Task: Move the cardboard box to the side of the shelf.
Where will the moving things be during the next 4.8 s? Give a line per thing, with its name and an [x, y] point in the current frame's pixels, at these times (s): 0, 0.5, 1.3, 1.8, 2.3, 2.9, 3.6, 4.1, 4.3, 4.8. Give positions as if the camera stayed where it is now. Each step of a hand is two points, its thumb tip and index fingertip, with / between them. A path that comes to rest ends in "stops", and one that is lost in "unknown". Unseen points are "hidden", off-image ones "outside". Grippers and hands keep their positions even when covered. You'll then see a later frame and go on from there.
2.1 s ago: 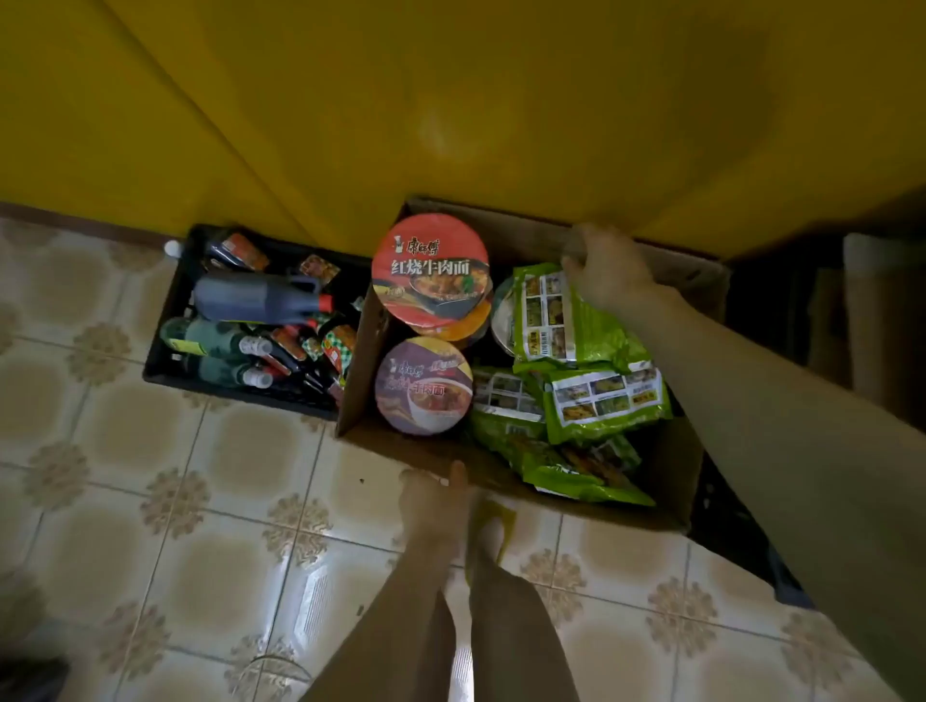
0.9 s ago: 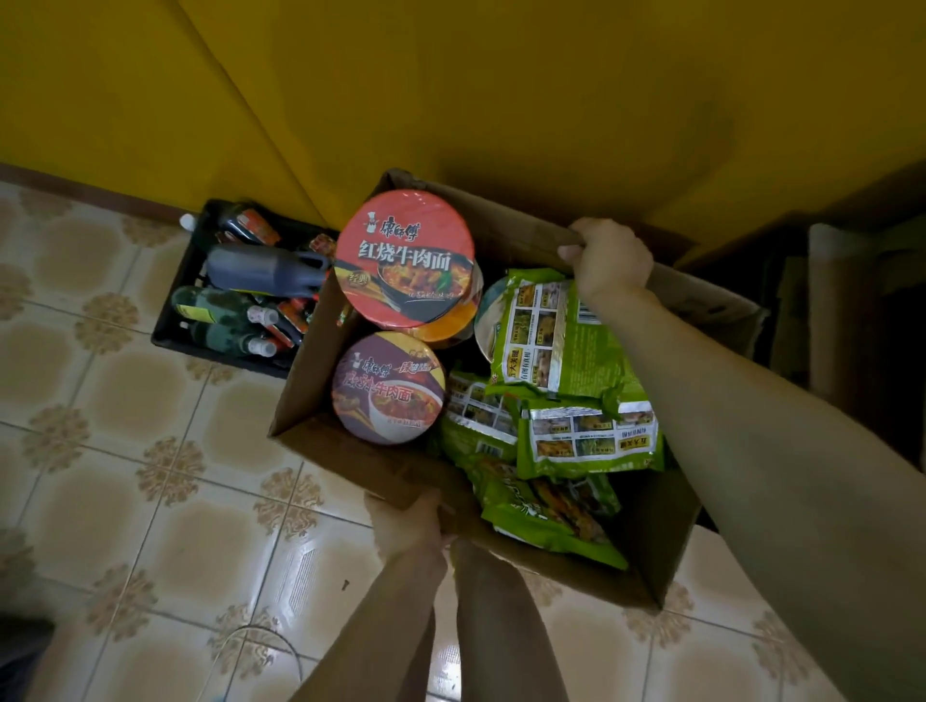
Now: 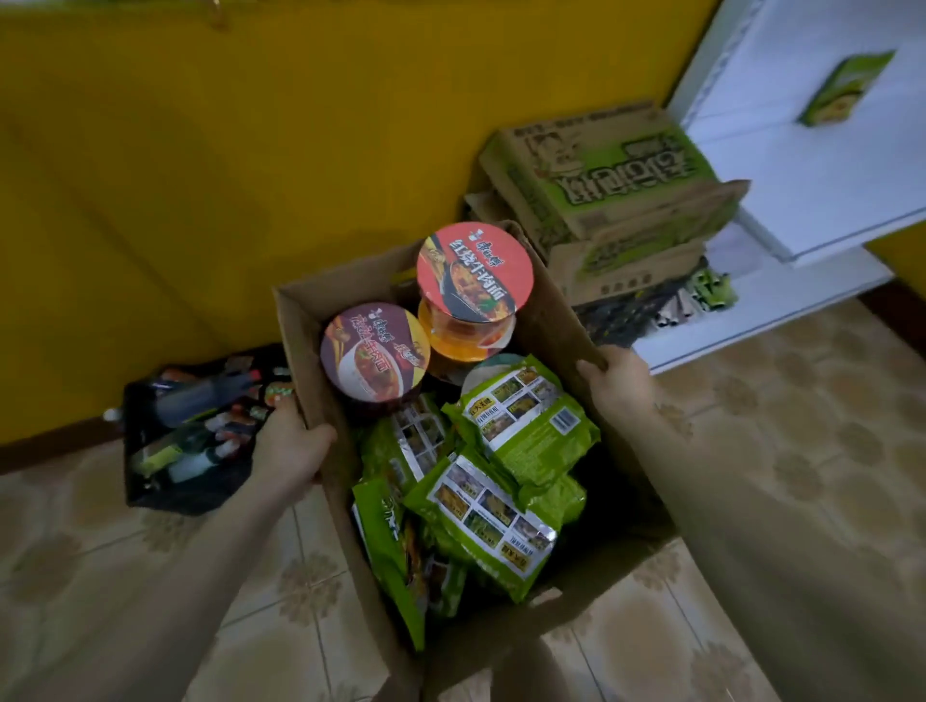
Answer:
open cardboard box: [470, 456] [765, 565] outside outside outside outside outside outside [923, 331] [910, 334]
green instant noodle bag: [524, 420] [869, 574] outside outside outside outside outside outside outside outside
green instant noodle bag: [391, 557] [691, 632] outside outside outside outside outside outside outside outside
green instant noodle bag: [486, 518] [777, 651] outside outside outside outside outside outside outside outside
left hand: [330, 430]/[325, 410] [644, 461]/[636, 431] outside outside outside outside outside outside/[915, 320] [922, 321]/[908, 319] [912, 323]/[897, 322]
right hand: [581, 360]/[586, 362] outside outside outside outside outside outside outside outside outside

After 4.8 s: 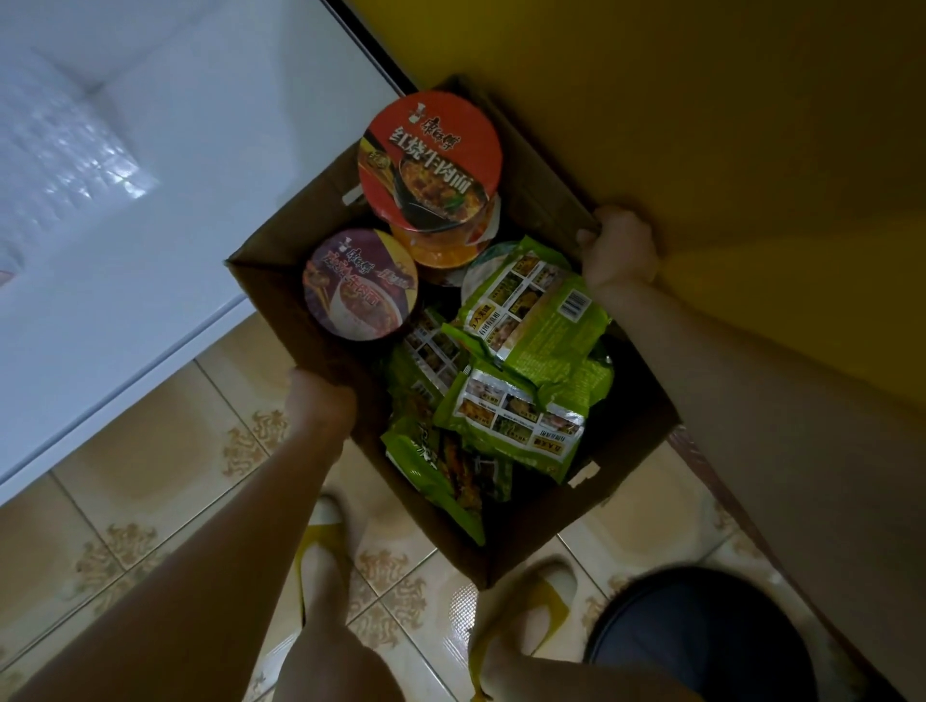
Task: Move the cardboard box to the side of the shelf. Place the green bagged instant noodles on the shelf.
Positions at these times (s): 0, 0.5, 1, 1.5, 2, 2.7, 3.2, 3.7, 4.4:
green instant noodle bag: [435, 475] [435, 483] [435, 483] [463, 483] [433, 478] hidden hidden hidden hidden
left hand: [337, 391]/[323, 380] [358, 399]/[331, 374] [410, 480]/[419, 439] [443, 472]/[458, 450] [418, 489]/[413, 473] unknown
right hand: [590, 224]/[593, 222] [583, 264]/[598, 241] [538, 420]/[568, 381] [541, 396]/[555, 327] [561, 343]/[593, 312] unknown

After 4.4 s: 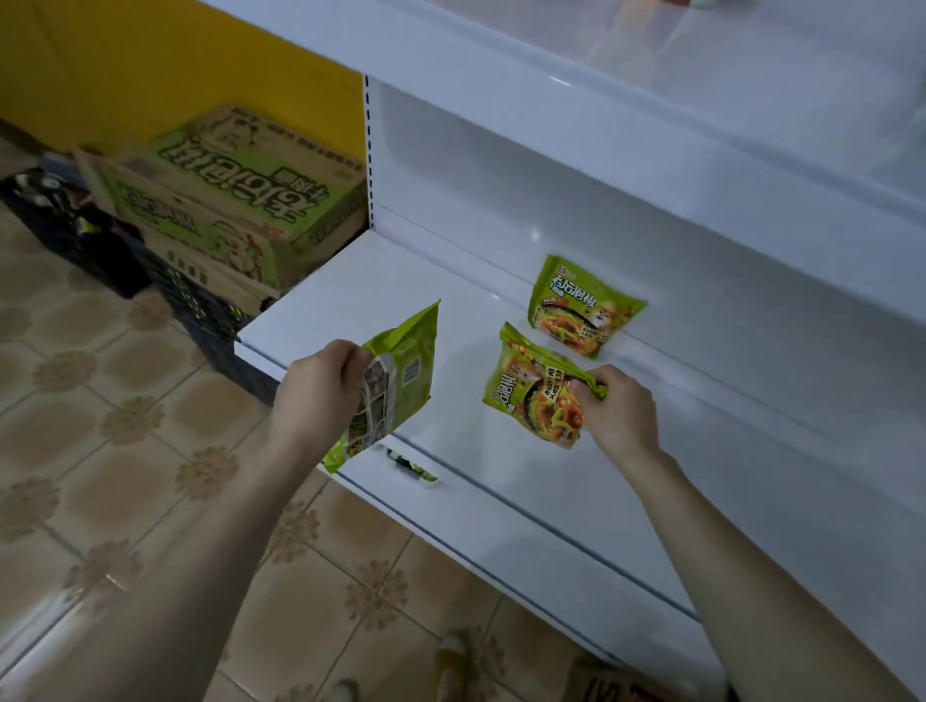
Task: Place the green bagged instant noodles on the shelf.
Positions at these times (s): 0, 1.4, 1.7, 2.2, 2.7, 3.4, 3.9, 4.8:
green instant noodle bag: [541, 388] [629, 399] [671, 365] [659, 356] [659, 354] [714, 410] stops
green instant noodle bag: [385, 385] [540, 411] [567, 415] [577, 417] [588, 418] [601, 398] [621, 387] [645, 387]
left hand: [362, 344]/[360, 363] [514, 379]/[514, 393] [537, 389]/[537, 403] [552, 394]/[553, 407] [566, 393]/[566, 406] [583, 391]/[589, 396] [589, 402]/[544, 391] [630, 422]/[599, 412]
right hand: [576, 377]/[584, 381] [655, 403]/[661, 408] [693, 385]/[696, 385] [683, 371]/[685, 370] [680, 368]/[686, 375] [589, 435]/[605, 395] [641, 418]/[638, 405] [664, 422]/[661, 406]

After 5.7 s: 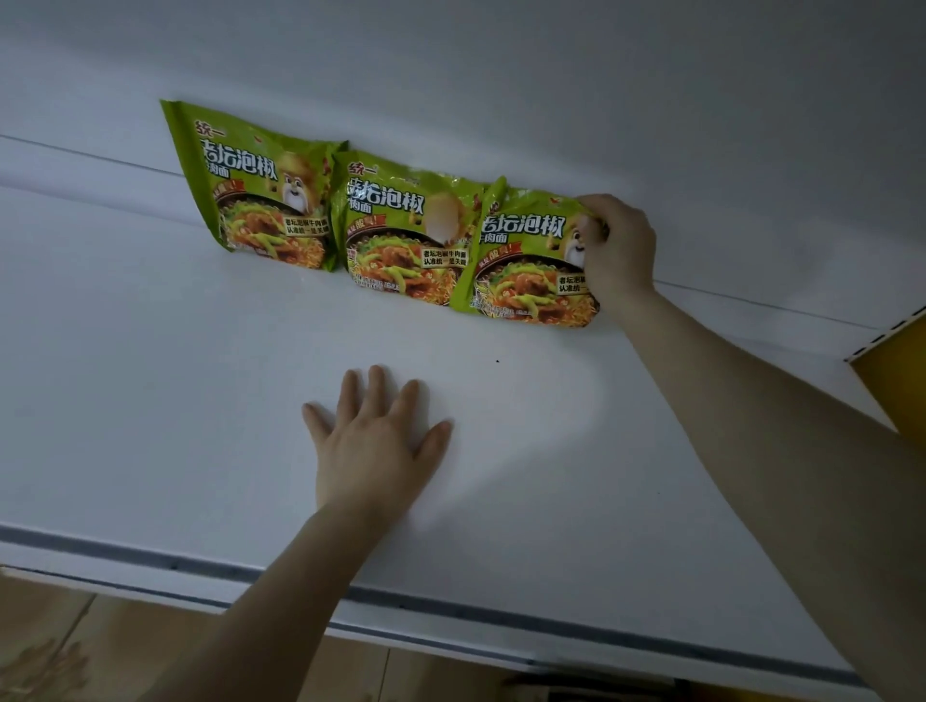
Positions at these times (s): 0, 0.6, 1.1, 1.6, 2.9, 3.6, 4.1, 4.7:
left hand: [444, 417]/[415, 383] [445, 417]/[417, 385] [446, 420]/[418, 389] [500, 455]/[479, 447] outside outside outside outside
right hand: [592, 216]/[571, 205] [557, 240]/[572, 214] [553, 237]/[587, 198] [590, 276]/[597, 253] outside outside outside outside

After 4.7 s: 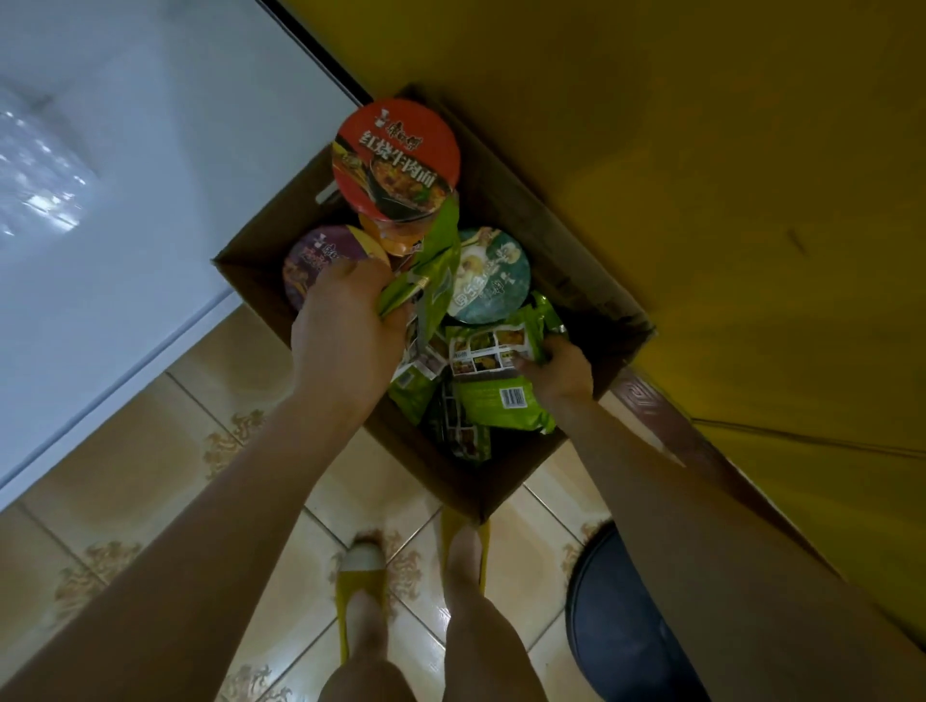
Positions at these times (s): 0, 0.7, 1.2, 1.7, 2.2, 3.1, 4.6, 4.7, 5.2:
green instant noodle bag: [501, 369] [50, 204] hidden hidden hidden hidden hidden hidden hidden

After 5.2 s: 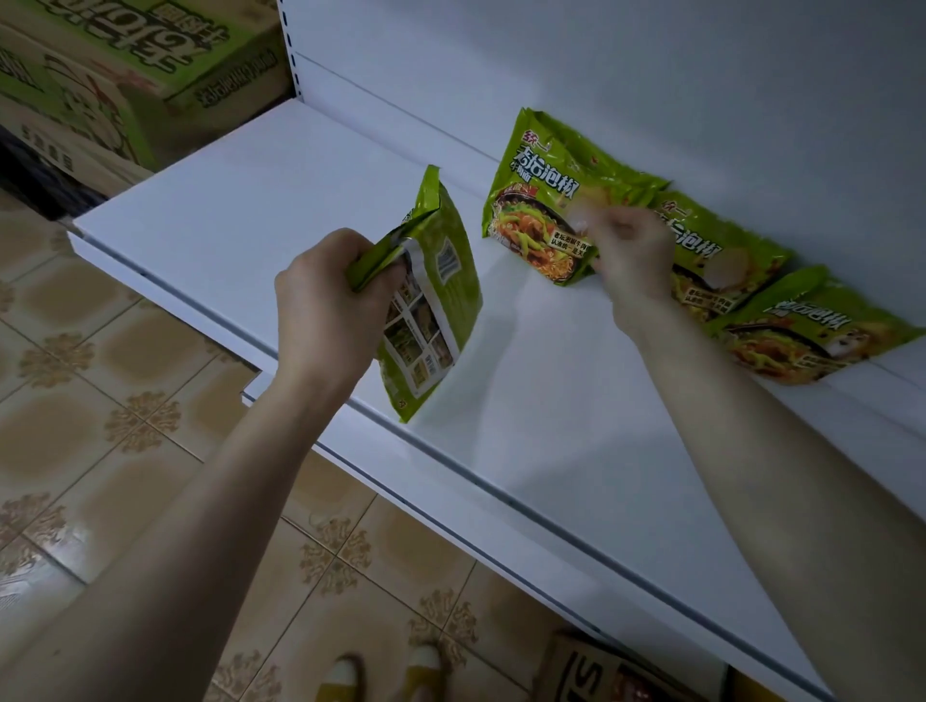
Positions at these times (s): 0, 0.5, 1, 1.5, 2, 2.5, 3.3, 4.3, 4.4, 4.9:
green instant noodle bag: [427, 294] [505, 329] [482, 302] [561, 337] [573, 341] [648, 290] [660, 270] stops
left hand: [391, 252]/[380, 268] [488, 280]/[468, 296] [463, 246]/[470, 269] [533, 301]/[510, 205] [526, 282]/[532, 292] [545, 415]/[519, 373] [562, 424]/[527, 388] [583, 467]/[565, 438] [597, 498]/[582, 466] outside
right hand: [589, 211]/[592, 210] [556, 277]/[549, 275] [497, 347]/[520, 297] [568, 362]/[578, 308] [630, 373]/[659, 339] [701, 300]/[726, 276] [714, 260]/[741, 241] [712, 305]/[715, 298] [719, 345]/[723, 336] outside

